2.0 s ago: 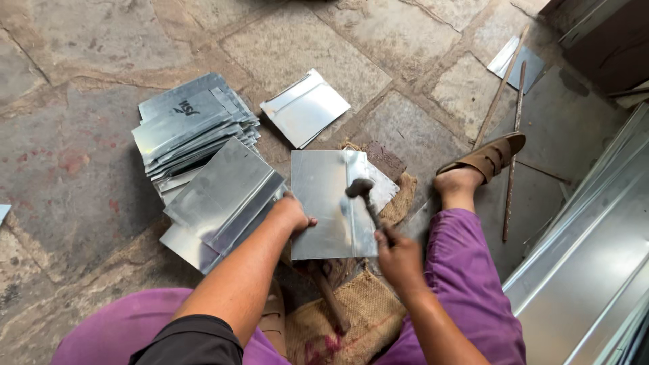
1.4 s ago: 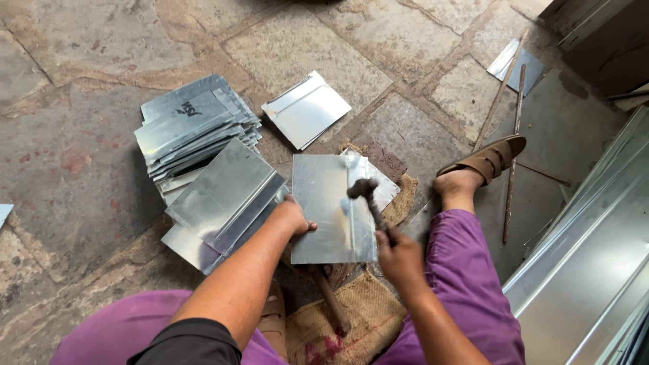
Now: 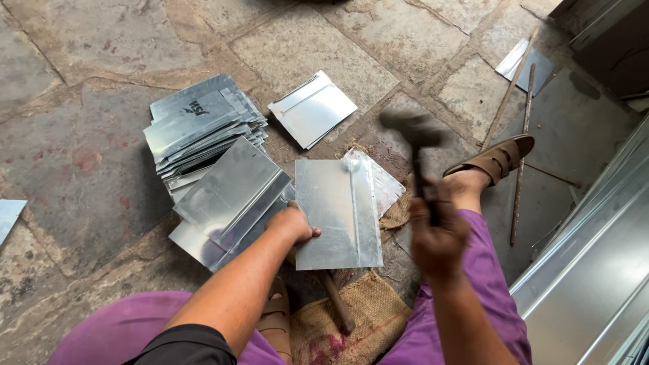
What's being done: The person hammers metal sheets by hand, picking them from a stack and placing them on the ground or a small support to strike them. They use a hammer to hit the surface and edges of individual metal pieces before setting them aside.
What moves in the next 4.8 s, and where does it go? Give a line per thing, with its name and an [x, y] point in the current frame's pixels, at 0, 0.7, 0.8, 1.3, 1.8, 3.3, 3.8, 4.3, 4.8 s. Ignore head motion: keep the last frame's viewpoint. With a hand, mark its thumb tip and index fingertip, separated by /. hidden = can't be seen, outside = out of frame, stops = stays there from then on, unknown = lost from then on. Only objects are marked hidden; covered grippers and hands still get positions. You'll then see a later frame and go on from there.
ball-peen hammer: [419, 162] [464, 154] [439, 174] [399, 177] [397, 175] [374, 177] [422, 204] [477, 191] [561, 228]
seamed rectangular metal sheet: [337, 214] [338, 215] [338, 216] [340, 217] [340, 216] [340, 221] [348, 201] [347, 199] [336, 199]
left hand: [322, 232]/[286, 198] [321, 232]/[287, 201] [321, 234]/[287, 202] [322, 235]/[290, 205] [324, 235]/[290, 204] [322, 236]/[290, 205] [336, 175]/[329, 186] [306, 193]/[316, 185] [322, 217]/[298, 196]
right hand: [413, 207]/[416, 191] [430, 193]/[441, 174] [412, 198]/[425, 179] [391, 202]/[399, 184] [389, 197]/[400, 179] [381, 198]/[386, 183] [421, 219]/[417, 217] [454, 215]/[450, 217] [514, 237]/[503, 228]

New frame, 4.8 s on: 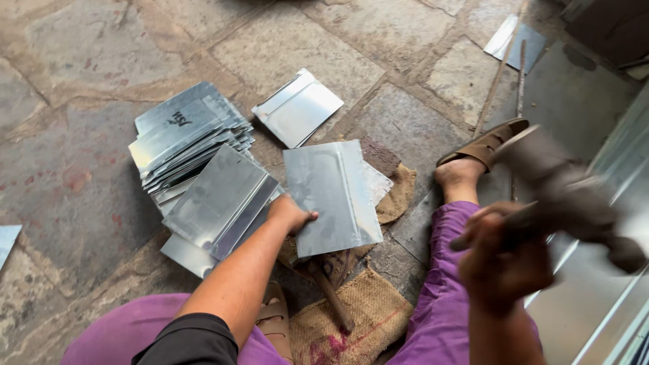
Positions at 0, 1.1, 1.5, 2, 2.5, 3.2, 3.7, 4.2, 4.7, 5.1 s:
ball-peen hammer: [542, 208] [428, 207] [396, 195] [374, 208] [371, 206] [396, 185] [381, 189] [373, 192] [369, 196] [389, 187]
seamed rectangular metal sheet: [331, 199] [330, 196] [330, 197] [330, 204] [331, 207] [333, 210] [334, 209] [333, 217] stops
left hand: [318, 218]/[292, 199] [314, 213]/[279, 193] [315, 216]/[280, 194] [316, 217]/[283, 197] [316, 222]/[281, 200] [317, 224]/[284, 202] [317, 228]/[284, 206] [316, 229]/[283, 207] stops
right hand: [498, 220]/[487, 213] [406, 231]/[417, 211] [394, 221]/[403, 198] [378, 222]/[382, 203] [376, 224]/[380, 216] [395, 214]/[405, 192] [383, 213]/[390, 193] [379, 212]/[383, 200] [372, 212]/[375, 199] [383, 203]/[388, 187]

